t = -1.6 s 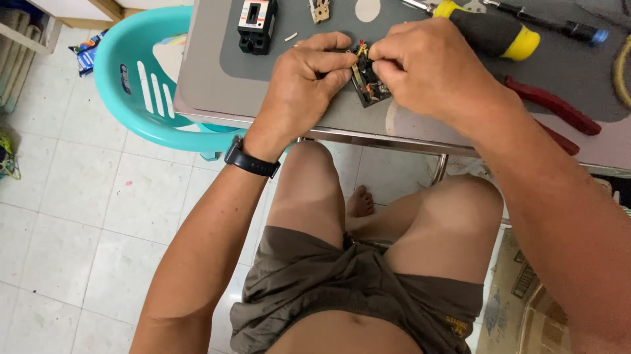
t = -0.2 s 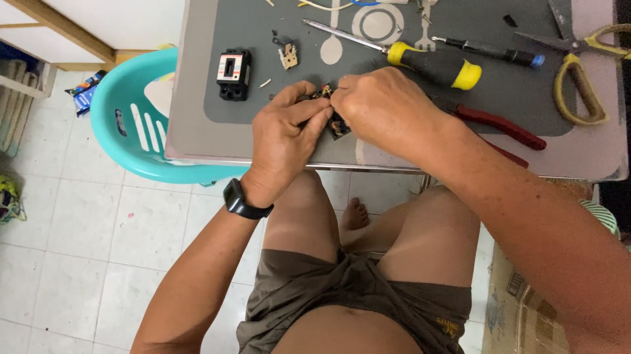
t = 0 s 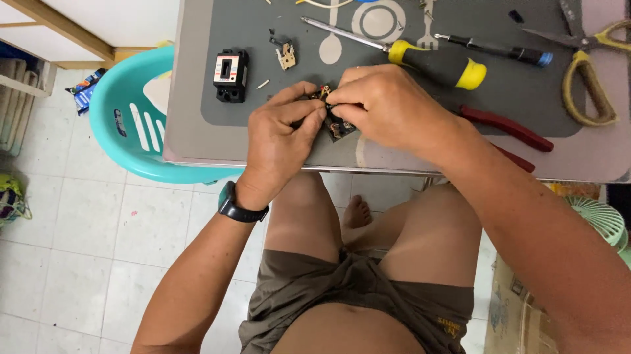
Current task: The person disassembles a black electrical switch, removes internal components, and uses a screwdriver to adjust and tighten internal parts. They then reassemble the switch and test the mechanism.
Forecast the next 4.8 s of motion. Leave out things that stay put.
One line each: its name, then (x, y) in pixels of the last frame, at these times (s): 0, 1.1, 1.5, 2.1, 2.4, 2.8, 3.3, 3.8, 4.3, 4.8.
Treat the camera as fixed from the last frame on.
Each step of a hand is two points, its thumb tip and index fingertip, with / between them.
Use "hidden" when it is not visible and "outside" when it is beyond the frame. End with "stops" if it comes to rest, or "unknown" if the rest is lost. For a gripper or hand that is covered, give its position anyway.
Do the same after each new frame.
open black switch body: (334, 113) (344, 113) (346, 112) (342, 112) (345, 112) (349, 113) stops
brass contact strip: hidden (348, 112) (350, 110) (343, 105) (348, 107) (357, 110) (369, 115) hidden hidden hidden
small black screwdriver: hidden (426, 76) (426, 76) (426, 76) (426, 76) (426, 76) (426, 76) (426, 76) (426, 76) (427, 102)
left hand: (319, 111)/(328, 109) (329, 109)/(335, 106) (335, 109)/(338, 102) (332, 107)/(336, 105) (333, 108)/(337, 103) (333, 107)/(337, 112) (339, 103)/(339, 112) (340, 103)/(339, 110) (332, 106)/(315, 123) (335, 104)/(306, 116)
right hand: (341, 103)/(345, 112) (398, 113)/(421, 124) (367, 125)/(359, 112) (360, 116)/(353, 120) (368, 115)/(367, 131) (369, 115)/(366, 125) (384, 127)/(361, 110) (399, 133)/(398, 114) (398, 80)/(396, 75) (406, 96)/(401, 84)

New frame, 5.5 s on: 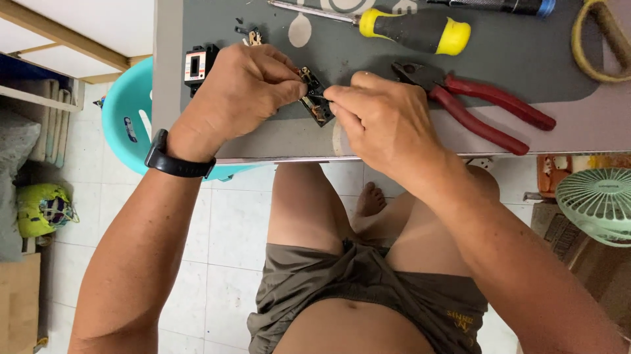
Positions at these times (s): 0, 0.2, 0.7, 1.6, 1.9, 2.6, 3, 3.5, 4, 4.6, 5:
small black screwdriver: (324, 97) (327, 98) (323, 96) (321, 93) (320, 80) (333, 68) (315, 60) (299, 54) (326, 105) (306, 95) (296, 103)
left hand: (300, 87)/(295, 107) (298, 86)/(287, 106) (298, 88)/(284, 106) (296, 87)/(261, 83) (297, 85)/(279, 97) (294, 88)/(305, 90) (293, 91)/(305, 98) (301, 91)/(302, 97) (297, 93)/(304, 97) (303, 92)/(314, 74) (298, 89)/(312, 75)
right hand: (336, 100)/(328, 93) (342, 98)/(333, 93) (342, 98)/(337, 105) (346, 95)/(337, 99) (342, 83)/(364, 92) (338, 73)/(331, 71) (327, 74)/(326, 91) (311, 66)/(300, 75) (355, 110)/(336, 89) (337, 106)/(329, 94) (329, 112)/(318, 102)

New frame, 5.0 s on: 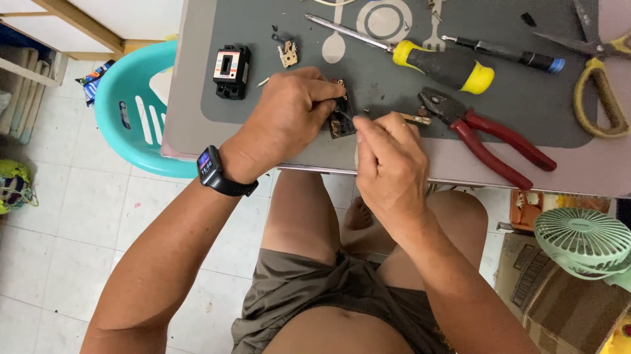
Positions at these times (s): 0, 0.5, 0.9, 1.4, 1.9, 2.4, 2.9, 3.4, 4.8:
small black screwdriver: (349, 118) (351, 115) (353, 112) (345, 111) (346, 109) (347, 104) (344, 102) (348, 103) (355, 100)
left hand: (331, 102)/(348, 92) (332, 105)/(346, 93) (331, 100)/(343, 91) (332, 97)/(339, 92) (323, 96)/(337, 98) (323, 91)/(335, 97) (328, 92)/(337, 93) stops
right hand: (364, 129)/(355, 118) (363, 124)/(356, 115) (372, 124)/(362, 114) (360, 125)/(351, 113) (359, 120)/(351, 106) (364, 116)/(355, 104) (359, 113)/(351, 101) (363, 114)/(355, 103) (382, 113)/(364, 106)

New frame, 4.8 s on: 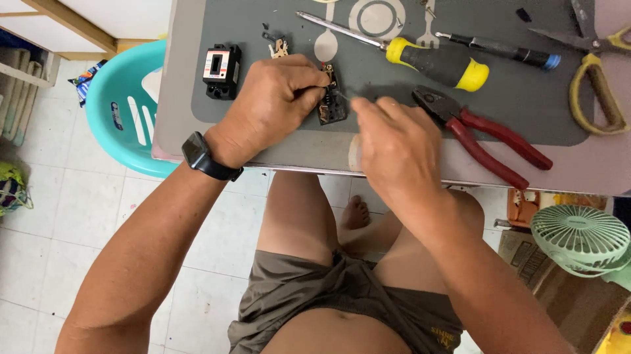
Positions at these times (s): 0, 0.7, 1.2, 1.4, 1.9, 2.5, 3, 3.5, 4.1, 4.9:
open black switch body: (330, 96) (326, 91) (323, 91) (318, 93) (319, 87) (321, 84) (324, 81) stops
small black screwdriver: (346, 98) (350, 90) (364, 95) (370, 97) (385, 102) (383, 95) (359, 98) (355, 89) (359, 99) (356, 81)
left hand: (318, 86)/(327, 89) (312, 82)/(321, 84) (311, 76)/(322, 61) (304, 75)/(327, 61) (305, 75)/(317, 61) (304, 77)/(314, 66) (308, 74)/(316, 69) (307, 72)/(316, 65) (302, 77)/(324, 71) (305, 68)/(323, 66)
right hand: (374, 111)/(356, 104) (332, 94)/(335, 99) (330, 92)/(341, 99) (328, 88)/(345, 91) (373, 60)/(375, 51) (393, 100)/(404, 115) (350, 92)/(349, 91) (346, 82)/(347, 82) (346, 92)/(347, 91) (345, 79)/(350, 75)

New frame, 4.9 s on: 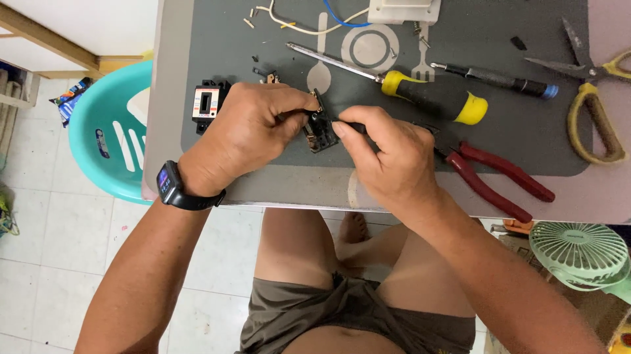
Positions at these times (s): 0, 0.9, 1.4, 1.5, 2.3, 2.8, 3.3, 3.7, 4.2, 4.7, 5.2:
small black screwdriver: (353, 127) (370, 130) (336, 126) (336, 126) (329, 120) (327, 116) (326, 112) (326, 119) (328, 119) (354, 128) (357, 130)
left hand: (299, 112)/(318, 110) (309, 113)/(319, 111) (309, 113)/(321, 107) (308, 112)/(321, 105) (303, 113)/(322, 107) (306, 121)/(318, 112) (297, 117)/(308, 125) (310, 113)/(321, 112) (303, 115)/(315, 118) stops
right hand: (341, 123)/(346, 119) (357, 122)/(357, 124) (354, 129)/(342, 125) (355, 128)/(343, 125) (346, 116)/(341, 131) (345, 110)/(355, 139) (343, 120)/(344, 129) (343, 121)/(348, 133) (346, 119)/(363, 141) (344, 122)/(337, 125) (351, 122)/(342, 126)

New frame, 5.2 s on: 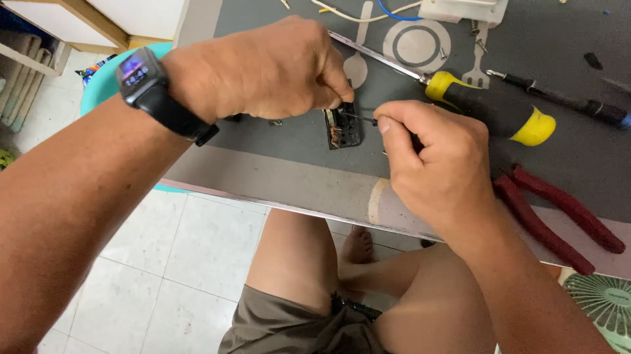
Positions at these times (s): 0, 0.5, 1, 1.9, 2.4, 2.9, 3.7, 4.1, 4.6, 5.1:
open black switch body: (341, 122) (342, 116) (344, 116) (349, 113) (344, 110) (353, 126) (351, 143) (350, 144) (353, 145) (356, 143)
brass contact strip: hidden hidden hidden (458, 152) (463, 159) (461, 159) (458, 139) (416, 128) (424, 134) (413, 141)
small black screwdriver: (394, 129) (417, 116) (423, 123) (434, 135) stops
left hand: (327, 95)/(347, 111) (326, 98)/(336, 108) (327, 95)/(316, 109) (342, 110)/(345, 104) (306, 112)/(340, 96) (304, 134)/(346, 113) (306, 150)/(346, 135) stops
right hand: (391, 116)/(379, 120) (444, 127)/(430, 131) (376, 147)/(381, 116) (481, 162)/(471, 151) (467, 172)/(461, 152) (525, 169)/(522, 163) (461, 169)/(458, 169) (421, 162)/(416, 141) (445, 158)/(421, 140) (444, 160)/(427, 131)

